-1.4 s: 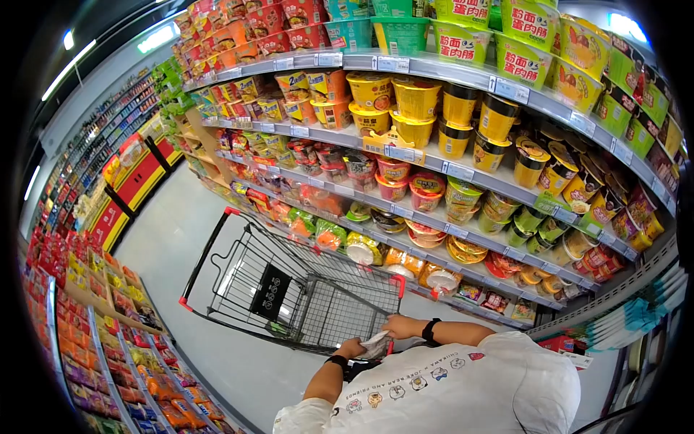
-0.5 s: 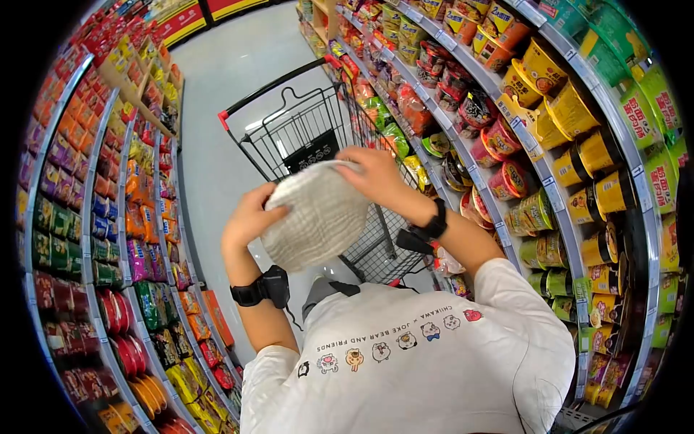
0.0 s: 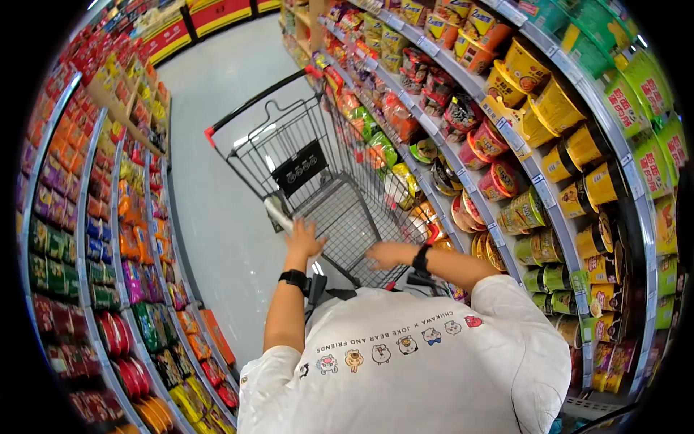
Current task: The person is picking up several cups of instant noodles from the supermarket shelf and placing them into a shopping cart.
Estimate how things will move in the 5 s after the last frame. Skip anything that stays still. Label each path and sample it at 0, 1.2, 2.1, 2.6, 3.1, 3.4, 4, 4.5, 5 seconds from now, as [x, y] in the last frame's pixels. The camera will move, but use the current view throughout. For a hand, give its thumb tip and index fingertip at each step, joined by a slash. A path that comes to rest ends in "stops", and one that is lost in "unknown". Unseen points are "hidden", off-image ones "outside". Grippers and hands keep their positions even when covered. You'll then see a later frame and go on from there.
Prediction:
black wire shopping cart: [320, 187] [325, 169] [319, 146] [305, 143] stops
yellow and black noodle cup: [579, 197] [579, 197] [579, 197] [579, 197] [579, 197] [602, 235] [597, 260] [563, 291] [450, 243]
left hand: [326, 240]/[312, 221] [372, 260]/[365, 241] [373, 243]/[370, 236] [538, 263]/[545, 259] [582, 241]/[598, 224] [584, 247]/[593, 220] [581, 289]/[605, 261] [545, 320]/[565, 316] [434, 305]/[449, 273]
right hand: [372, 268]/[369, 255] [390, 278]/[396, 261] [459, 302]/[460, 299] [553, 306]/[559, 299] [593, 269]/[608, 263] [596, 253]/[608, 254] [588, 287]/[595, 274] [568, 312]/[561, 292] [478, 270]/[464, 251]

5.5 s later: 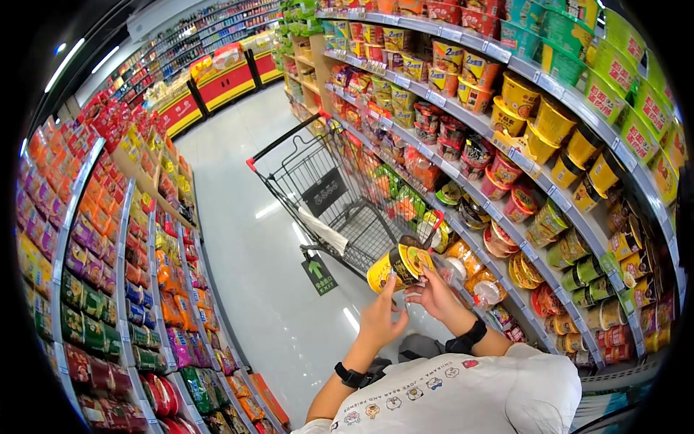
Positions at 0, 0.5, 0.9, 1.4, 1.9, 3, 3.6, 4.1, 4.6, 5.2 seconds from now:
black wire shopping cart: [338, 201] [338, 201] [338, 201] [338, 201] [338, 201] [344, 202] [345, 207] [341, 214] [335, 227] [330, 239]
yellow and black noodle cup: [398, 269] [410, 229] [401, 220] [401, 238] [401, 236] [401, 235] [405, 230] [407, 226] [406, 223] [402, 226]
left hand: [403, 310]/[391, 277] [406, 247]/[388, 224] [396, 225]/[378, 227] [392, 243]/[394, 254] [403, 247]/[388, 252] [399, 249]/[387, 257] [406, 248]/[395, 253] [410, 244]/[399, 245] [402, 236]/[397, 241] [389, 238]/[392, 251]
right hand: [425, 270]/[415, 265] [414, 237]/[414, 232] [405, 223]/[410, 218] [407, 232]/[411, 233] [406, 232]/[412, 233] [401, 238]/[409, 236] [404, 234]/[411, 230] [404, 230]/[409, 225] [400, 223]/[405, 221] [403, 232]/[409, 226]

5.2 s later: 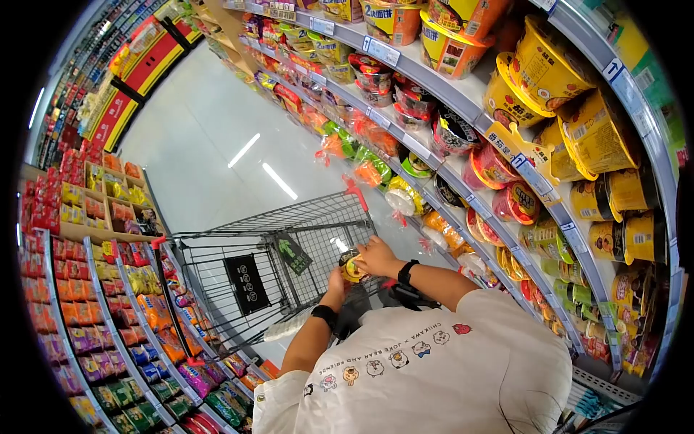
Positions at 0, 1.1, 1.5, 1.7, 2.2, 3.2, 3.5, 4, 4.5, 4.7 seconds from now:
black wire shopping cart: [276, 271] [273, 248] stops
yellow and black noodle cup: [351, 265] [325, 292] [327, 297] [324, 295] [306, 286] [297, 281] stops
yellow and black noodle cup: hidden hidden hidden hidden hidden [634, 292] [634, 292] [634, 292] [636, 294] [634, 307]
left hand: [341, 265]/[350, 273] [296, 291]/[302, 289] [306, 295]/[310, 296] [303, 293]/[306, 295] [277, 281]/[286, 280] [513, 349]/[517, 335] [555, 345]/[563, 336] [625, 309]/[641, 293] [638, 315]/[644, 277] [629, 337]/[639, 297]
right hand: [357, 262]/[363, 249] [305, 282]/[312, 288] [297, 285]/[306, 287] [291, 281]/[301, 284] [276, 271]/[284, 276] [534, 365]/[533, 355] [557, 361]/[562, 354] [624, 331]/[637, 331] [627, 320]/[640, 309] [620, 333]/[639, 314]

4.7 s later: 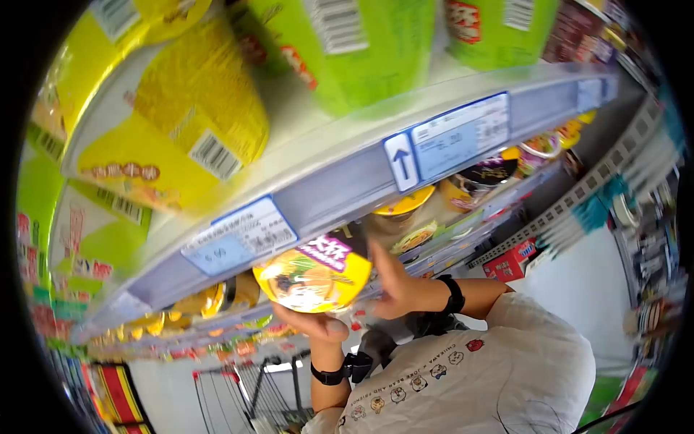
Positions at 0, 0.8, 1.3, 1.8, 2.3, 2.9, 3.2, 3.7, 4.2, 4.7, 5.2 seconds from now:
yellow and black noodle cup: [314, 271] outside outside outside [225, 426] [272, 422] [280, 422] [284, 427] stops
left hand: [335, 326]/[269, 286] outside outside outside outside [263, 431]/[271, 428] [274, 432]/[285, 429] [226, 427]/[230, 424] [333, 393]/[340, 388] [382, 362]/[395, 357] [301, 290]/[341, 269]
right hand: [361, 304]/[363, 230] outside outside outside [212, 423]/[212, 419] [249, 423]/[257, 419] [258, 427]/[259, 415] [227, 425]/[222, 418] [366, 389]/[367, 380] unknown

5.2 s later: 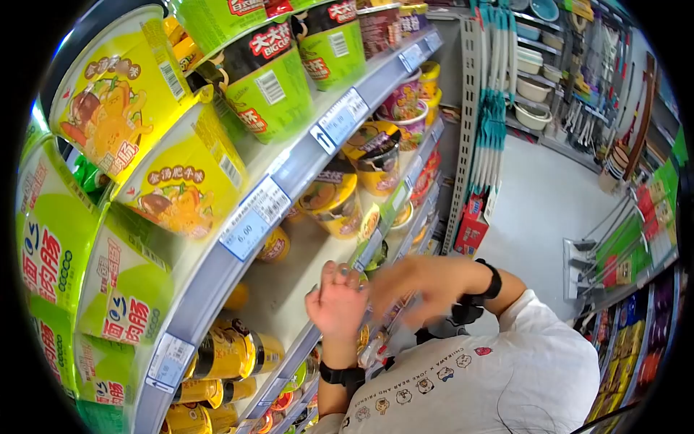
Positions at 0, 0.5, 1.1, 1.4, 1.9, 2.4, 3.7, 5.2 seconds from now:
yellow and black noodle cup: [332, 202] [330, 202] [358, 302] outside outside outside outside hidden
left hand: [310, 289]/[329, 259] [309, 224]/[307, 218] [381, 343]/[334, 351] outside outside outside outside [431, 266]/[422, 240]
right hand: [402, 324]/[384, 316] [367, 212]/[362, 169] [415, 312]/[370, 262] [422, 432]/[371, 411] outside outside outside [449, 273]/[445, 266]

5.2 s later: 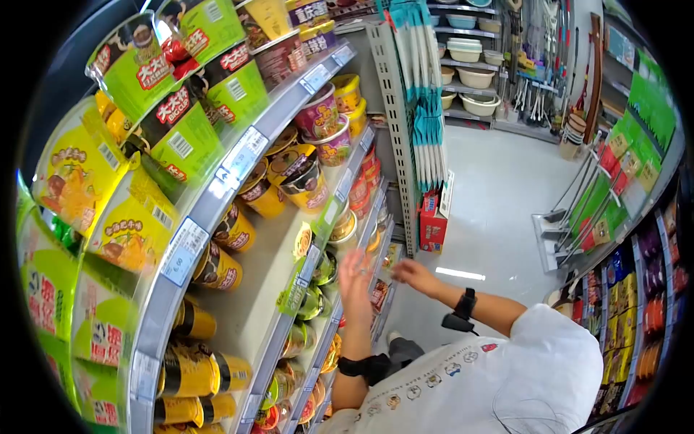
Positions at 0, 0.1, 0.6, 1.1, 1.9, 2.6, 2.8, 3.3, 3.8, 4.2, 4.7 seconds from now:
yellow and black noodle cup: [300, 178] [300, 178] [308, 181] [322, 191] [399, 426] outside outside outside outside outside outside
left hand: [362, 271]/[352, 248] [331, 254]/[319, 230] [296, 216]/[275, 197] [346, 192]/[299, 184] [493, 422]/outside unknown
right hand: [396, 274]/[392, 268] [372, 237]/[366, 232] [323, 155]/[318, 143] [338, 150]/[324, 146] [440, 423]/[398, 432] unknown

